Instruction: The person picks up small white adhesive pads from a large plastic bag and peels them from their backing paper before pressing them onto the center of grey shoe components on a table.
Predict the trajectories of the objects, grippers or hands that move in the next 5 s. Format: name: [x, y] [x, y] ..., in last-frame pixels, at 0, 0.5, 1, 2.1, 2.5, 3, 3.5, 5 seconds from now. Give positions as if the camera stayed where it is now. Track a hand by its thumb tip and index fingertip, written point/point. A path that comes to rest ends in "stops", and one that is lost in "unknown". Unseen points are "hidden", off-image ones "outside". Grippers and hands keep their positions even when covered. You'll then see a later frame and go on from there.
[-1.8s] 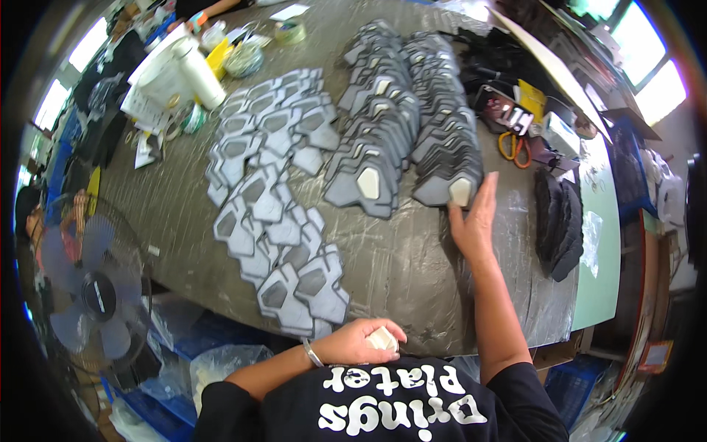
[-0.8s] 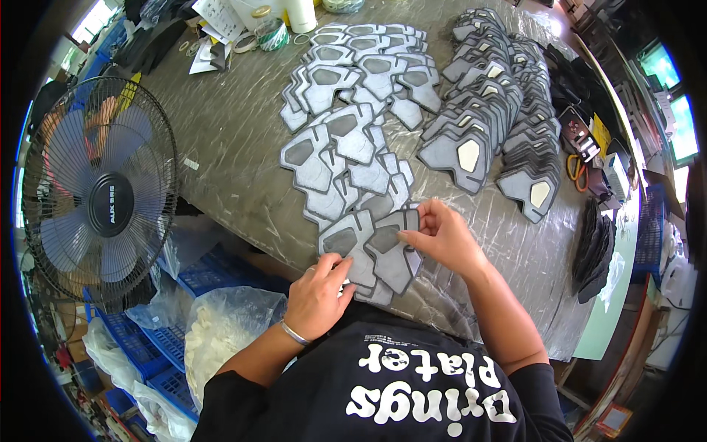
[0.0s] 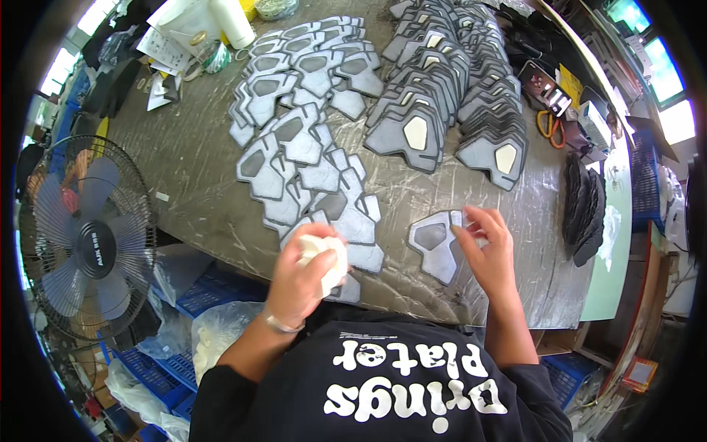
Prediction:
bunch of white pads: [327, 261] [376, 246] [380, 255] [395, 264] hidden hidden hidden hidden
white adhesive pad: hidden hidden [430, 227] [441, 245] [427, 244] [427, 242] [427, 242] hidden
left hand: [333, 258]/[334, 241] [385, 234]/[383, 223] [402, 244]/[399, 235] [414, 268]/[415, 253] [399, 283]/[409, 258] [399, 284]/[409, 259] [397, 285]/[409, 262] [401, 276]/[412, 254]
right hand: [452, 233]/[465, 207] [411, 246]/[410, 238] [440, 231]/[435, 227] [449, 249]/[454, 251] [438, 241]/[444, 249] [437, 239]/[444, 249] [437, 240]/[444, 249] [411, 284]/[419, 230]

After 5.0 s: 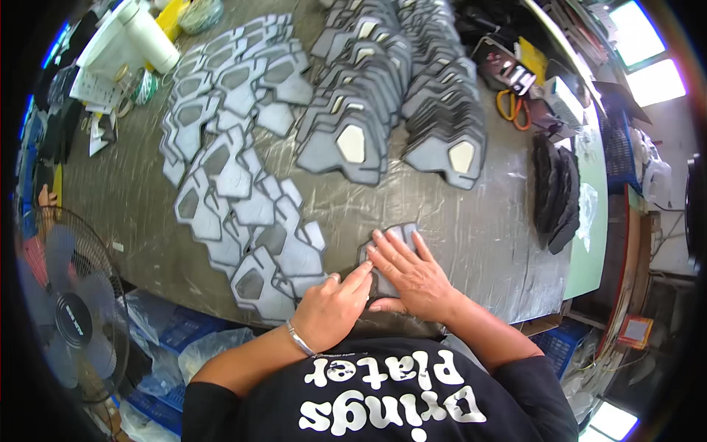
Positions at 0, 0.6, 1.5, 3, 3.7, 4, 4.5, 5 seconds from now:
bunch of white pads: hidden [322, 305] hidden hidden [258, 302] [334, 297] [352, 302] [348, 286]
grey shoe component: [391, 254] [436, 165] [448, 171] stops
grey shoe component: [261, 286] [261, 286] [264, 286] [260, 240] [388, 222] [381, 254] stops
white adhesive pad: hidden hidden hidden hidden hidden hidden [375, 276] [391, 269]
left hand: [361, 296]/[368, 273] [344, 307]/[341, 297] [277, 330]/[269, 318] [291, 302]/[289, 273] [272, 292]/[269, 278] [345, 297]/[349, 271] [377, 299]/[377, 269] [369, 284]/[369, 268]
right hand: [372, 304]/[373, 247] [455, 189]/[467, 182] [305, 321]/[293, 290] [268, 229]/[266, 225] [430, 251]/[425, 245] [392, 305]/[394, 285] [394, 278]/[392, 271] [407, 265]/[406, 268]

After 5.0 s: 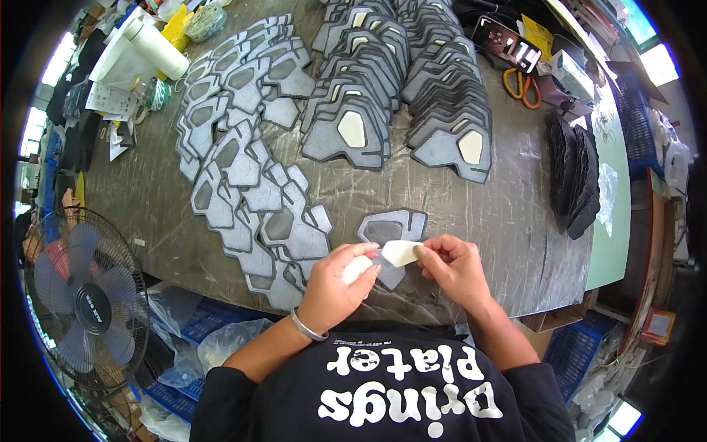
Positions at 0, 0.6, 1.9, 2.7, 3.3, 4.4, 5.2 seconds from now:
bunch of white pads: [356, 270] hidden hidden [318, 286] hidden hidden hidden
grey shoe component: [454, 150] [454, 150] [454, 150] [454, 150] [454, 150] [440, 131] [436, 139]
white adhesive pad: [471, 147] [471, 147] [471, 147] [471, 147] [471, 147] [459, 131] [458, 131]
grey shoe component: [391, 238] [392, 248] [390, 249] [350, 151] [355, 123] [375, 118] [369, 122]
white adhesive pad: [401, 253] [390, 240] [388, 240] [363, 147] [370, 122] [378, 113] [377, 116]
row of padded grey shoe components: [356, 69] [356, 69] [356, 69] [356, 69] [355, 36] [365, 29] [362, 35]
row of padded grey shoe components: [445, 73] [445, 73] [445, 73] [445, 73] [445, 73] [436, 35] [439, 40]
left hand: [377, 268]/[377, 252] [357, 277]/[366, 255] [355, 277]/[373, 246] [332, 283]/[335, 268] [344, 144]/[315, 98] [385, 126]/[342, 72] [383, 127]/[350, 62]
right hand: [417, 249]/[417, 253] [404, 238]/[408, 246] [402, 236]/[413, 237] [375, 159]/[391, 158] [370, 148]/[401, 101] [437, 151]/[481, 96] [446, 124]/[479, 84]

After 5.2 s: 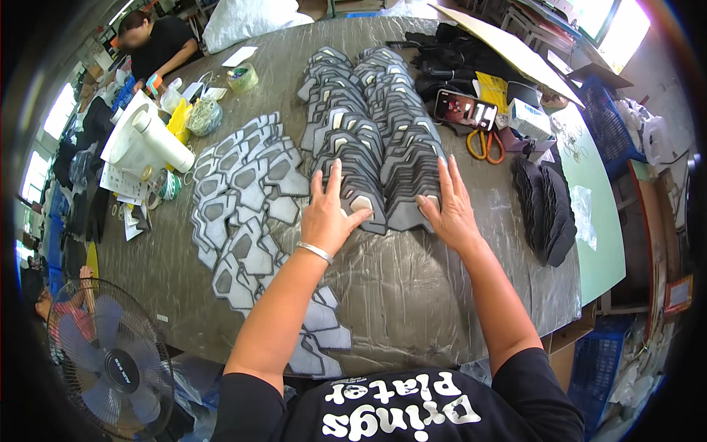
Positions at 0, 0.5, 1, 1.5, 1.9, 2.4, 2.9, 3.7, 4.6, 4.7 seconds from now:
bunch of white pads: hidden [254, 278] [296, 373] [295, 336] [308, 333] [312, 343] [306, 369] hidden hidden hidden
grey shoe component: [317, 309] [317, 309] [317, 309] [317, 309] [317, 309] [317, 309] [314, 301] [281, 276] [266, 251] [275, 268]
white adhesive pad: hidden hidden hidden hidden hidden [335, 307] [323, 357] [344, 347] [306, 324] [300, 326]
row of padded grey shoe components: [403, 127] [383, 144] stops
left hand: [368, 213]/[334, 161] [272, 273]/[258, 253] [316, 371]/[289, 353] [278, 317]/[277, 305] [294, 315]/[297, 301] [322, 332]/[319, 311] [322, 361]/[320, 355] [340, 354]/[333, 352] [297, 330]/[291, 326] [293, 330]/[287, 326]
right hand: [420, 200]/[442, 159] [365, 317]/[365, 290] [339, 321]/[347, 298] [311, 349]/[308, 324] [321, 340]/[315, 326] [339, 298]/[338, 305] [338, 322]/[340, 293] [290, 243]/[294, 253] [286, 224]/[288, 244] [287, 243]/[288, 260]

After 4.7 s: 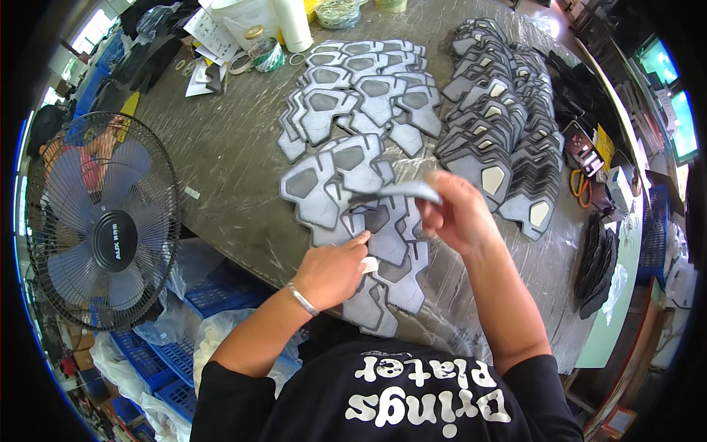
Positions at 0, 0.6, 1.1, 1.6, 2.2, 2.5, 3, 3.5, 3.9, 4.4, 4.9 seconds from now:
bunch of white pads: hidden hidden hidden [426, 297] hidden hidden hidden hidden hidden [423, 304] [354, 310]
grey shoe component: [398, 193] [413, 241] [466, 264] [462, 271] [462, 271] [461, 277] [460, 278] [460, 278] [461, 277] [468, 280] [510, 244]
white adhesive pad: [369, 264] [350, 220] [340, 208] [458, 272] [466, 288] [460, 276] [456, 273] [456, 273] [456, 272] [475, 273] [522, 240]
left hand: [359, 265]/[354, 258] [344, 222]/[334, 219] [343, 212]/[331, 205] [452, 275]/[451, 274] [452, 300]/[463, 293] [432, 308]/[442, 288] [428, 309]/[437, 288] [429, 306]/[436, 291] [430, 305]/[437, 289] [437, 303]/[440, 292] [371, 307]/[369, 288]
right hand: [431, 175]/[422, 193] [425, 223]/[428, 238] [489, 273]/[486, 281] [478, 292]/[482, 278] [477, 291]/[470, 296] [474, 276]/[473, 284] [469, 272]/[470, 282] [468, 273]/[471, 282] [469, 274]/[475, 280] [487, 272]/[492, 261] [415, 308]/[434, 279]

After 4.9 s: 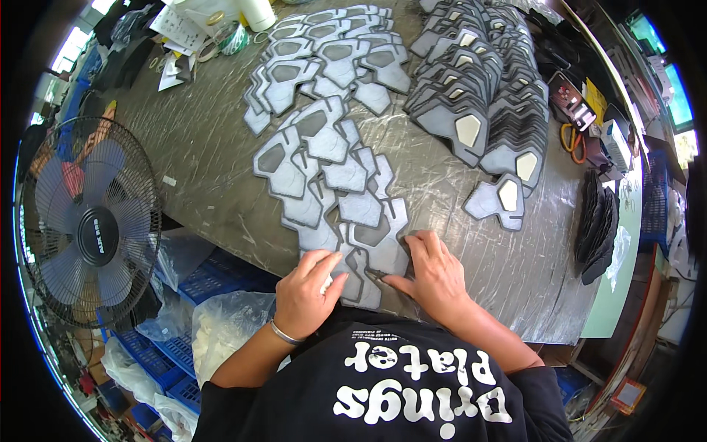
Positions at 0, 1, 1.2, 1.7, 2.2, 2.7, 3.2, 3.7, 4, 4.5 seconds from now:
bunch of white pads: [327, 283] hidden hidden hidden hidden hidden [343, 265] [375, 260] [376, 256] [352, 276]
grey shoe component: [380, 239] [407, 268] [470, 261] [469, 255] stops
small stack of grey shoe components: [358, 278] [358, 278] [358, 278] [354, 248] [345, 258] [385, 251] [399, 250] stops
left hand: [344, 279]/[340, 259] [334, 225]/[351, 202] [332, 220]/[352, 197] [337, 195]/[341, 180] [344, 184]/[344, 165] [343, 182]/[345, 164] [365, 249]/[364, 235] [371, 230]/[380, 234] [381, 232]/[384, 221] [380, 275]/[381, 273]
right hand: [394, 277]/[412, 244] [432, 279]/[440, 281] [484, 273]/[486, 276] [366, 273]/[391, 249] [349, 271]/[379, 281] [381, 281]/[408, 294] [433, 271]/[438, 273] [378, 283]/[386, 263] [393, 263]/[392, 250] [402, 289]/[402, 279]

